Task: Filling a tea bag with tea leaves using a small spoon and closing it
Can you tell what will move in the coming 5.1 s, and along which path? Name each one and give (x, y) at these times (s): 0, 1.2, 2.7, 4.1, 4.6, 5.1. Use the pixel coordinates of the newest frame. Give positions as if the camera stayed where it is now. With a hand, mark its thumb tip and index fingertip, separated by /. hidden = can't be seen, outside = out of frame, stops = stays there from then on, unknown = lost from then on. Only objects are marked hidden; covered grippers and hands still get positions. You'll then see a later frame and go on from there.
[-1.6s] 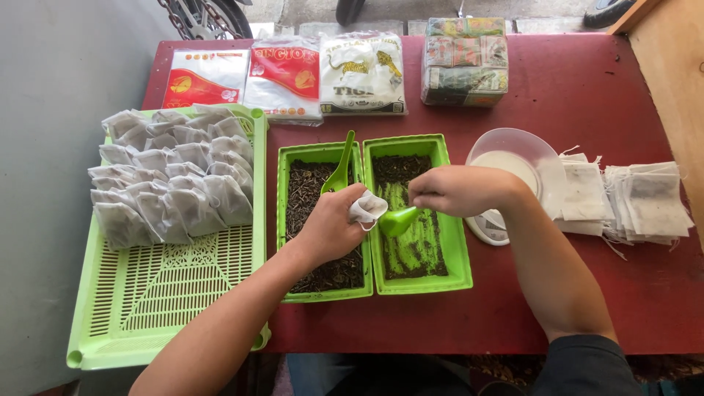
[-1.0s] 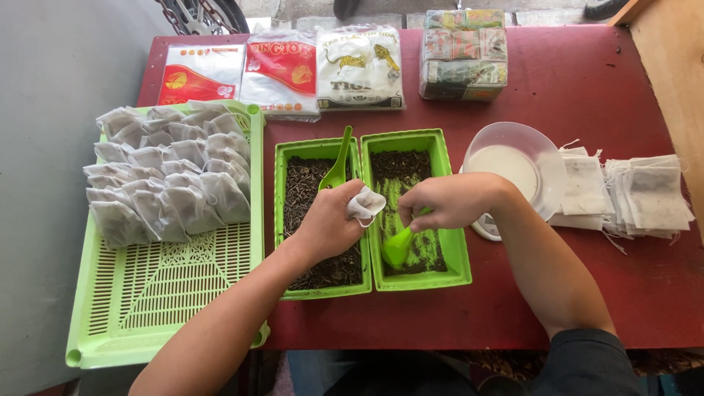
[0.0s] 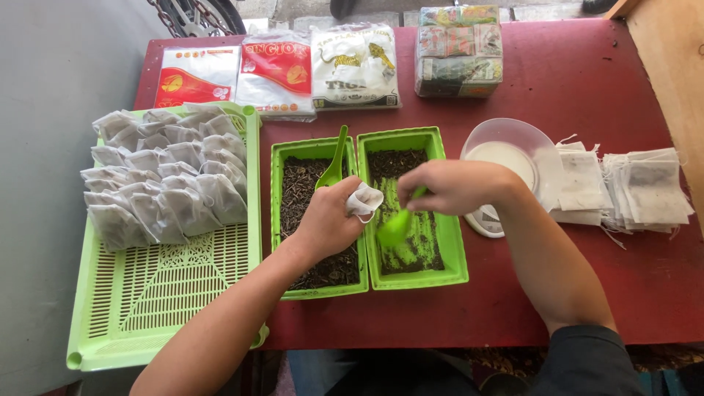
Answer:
small green plastic spoon: (400, 221) (392, 219) (406, 223) (415, 206) (426, 230) (425, 249)
right hand: (408, 208)/(403, 211) (400, 207)/(402, 207) (415, 217)/(415, 216) (428, 198)/(430, 196) (435, 222)/(434, 221) (428, 239)/(426, 241)

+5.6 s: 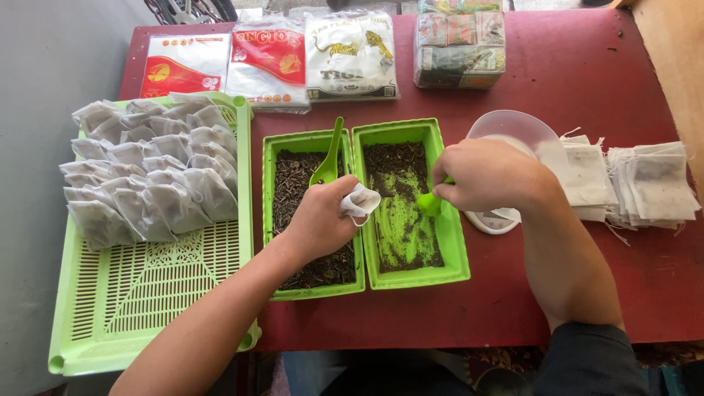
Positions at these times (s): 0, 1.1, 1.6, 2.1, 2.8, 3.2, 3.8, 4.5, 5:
small green plastic spoon: (432, 200) (417, 184) (404, 192) (412, 181) (409, 158) (410, 150) (407, 139) (406, 152) (398, 155)
right hand: (438, 192)/(447, 197) (430, 179)/(431, 183) (417, 186)/(415, 188) (423, 174)/(424, 178) (411, 152)/(415, 152) (411, 166)/(423, 168) (409, 153)/(420, 147) (408, 153)/(415, 149) (408, 155)/(406, 154)

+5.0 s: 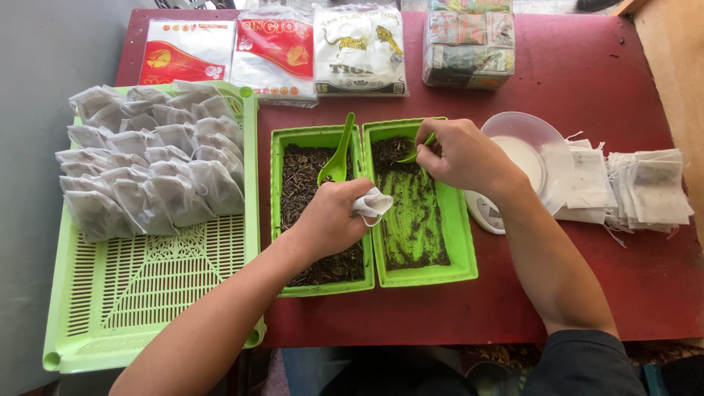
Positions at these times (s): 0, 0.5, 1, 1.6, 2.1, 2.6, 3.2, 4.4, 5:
white drawstring tea bag: (372, 204) (373, 204) (371, 203) (371, 201) (372, 202) (372, 203) (373, 202) (372, 195) (378, 173)
small green plastic spoon: (414, 154) (409, 158) (403, 164) (404, 163) (411, 166) (415, 153) (419, 156) (424, 156) (437, 136)
left hand: (374, 209)/(371, 207) (375, 208)/(371, 208) (376, 208)/(369, 207) (376, 206)/(368, 207) (375, 208)/(368, 206) (374, 208)/(369, 206) (376, 207)/(369, 205) (374, 197)/(367, 202) (387, 188)/(384, 164)
right hand: (424, 155)/(422, 153) (417, 160)/(414, 160) (417, 167)/(409, 162) (415, 169)/(416, 162) (427, 171)/(425, 168) (438, 161)/(433, 153) (442, 164)/(434, 160) (451, 153)/(444, 154) (460, 125)/(460, 130)

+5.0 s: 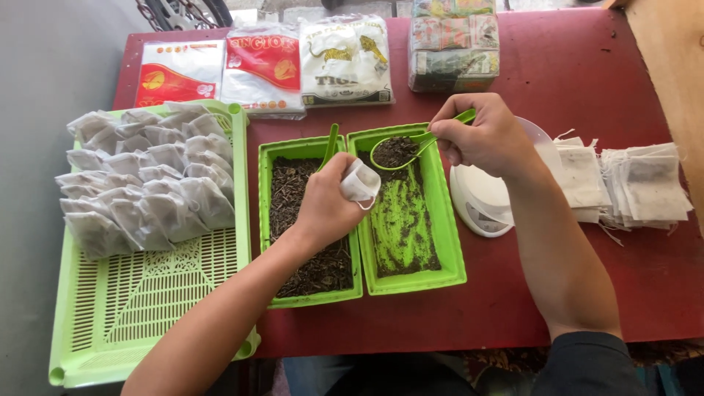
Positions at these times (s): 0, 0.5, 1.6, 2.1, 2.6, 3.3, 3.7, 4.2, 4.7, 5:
white drawstring tea bag: (360, 183) (358, 186) (351, 182) (347, 182) (345, 182) (346, 178) (348, 178) stops
small green plastic spoon: (414, 144) (398, 165) (365, 177) (364, 177) (361, 177) (406, 172) (407, 167) (396, 165) (388, 164) (398, 175)
left hand: (370, 197)/(366, 174) (373, 198)/(362, 177) (374, 189)/(357, 160) (378, 187)/(364, 175) (371, 183)/(360, 175) (367, 184)/(358, 174) (366, 185)/(358, 178) stops
right hand: (436, 132)/(436, 137) (409, 156)/(406, 157) (368, 188)/(360, 181) (379, 196)/(366, 192) (374, 205)/(369, 202) (422, 169)/(417, 166) (409, 160)/(411, 160) (402, 168)/(409, 162) (395, 169)/(401, 160) (400, 168)/(407, 166)

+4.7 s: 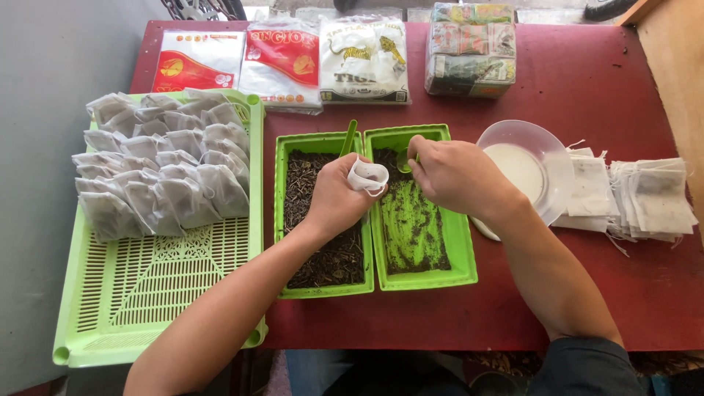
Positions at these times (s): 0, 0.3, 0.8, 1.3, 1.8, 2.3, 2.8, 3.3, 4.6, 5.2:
small green plastic spoon: (406, 162) (416, 173) (407, 183) (409, 161) (404, 162) (404, 168) (400, 168) (402, 165) (407, 165) (411, 164)
right hand: (414, 166)/(418, 158) (419, 166)/(425, 165) (408, 165)/(411, 178) (413, 149)/(414, 155) (411, 154)/(410, 160) (413, 170)/(425, 171) (414, 188)/(422, 182) (420, 188)/(426, 179) (426, 170)/(432, 175) (431, 167)/(427, 167)

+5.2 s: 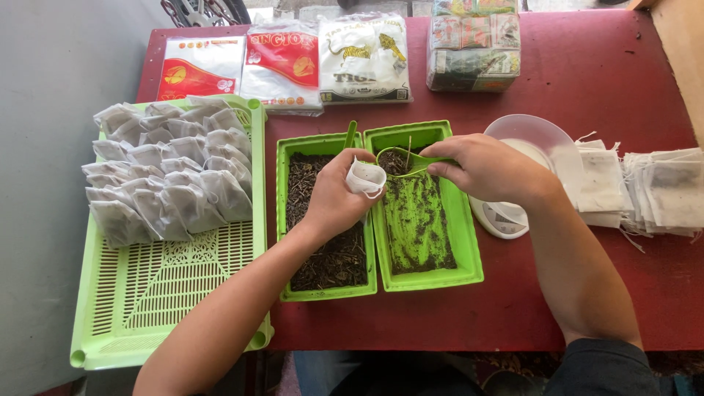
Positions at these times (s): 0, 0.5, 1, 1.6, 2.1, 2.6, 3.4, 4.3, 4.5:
white drawstring tea bag: (365, 178) (378, 185) (379, 185) (381, 186) (367, 177) stops
small green plastic spoon: (410, 163) (421, 165) (429, 160) (415, 169) (386, 171) (384, 169) (422, 148) (414, 149) (432, 138)
left hand: (384, 189)/(376, 163) (385, 197)/(383, 172) (388, 194)/(385, 180) (393, 195)/(388, 165) (386, 185)/(379, 157) (395, 178)/(377, 154) (387, 191)/(379, 174) stops
right hand: (430, 165)/(427, 165) (444, 169)/(431, 163) (459, 153)/(456, 157) (423, 169)/(424, 163) (390, 181)/(381, 172) (399, 187)/(384, 178) (430, 141)/(432, 141) (429, 133)/(420, 142) (456, 115)/(446, 124)

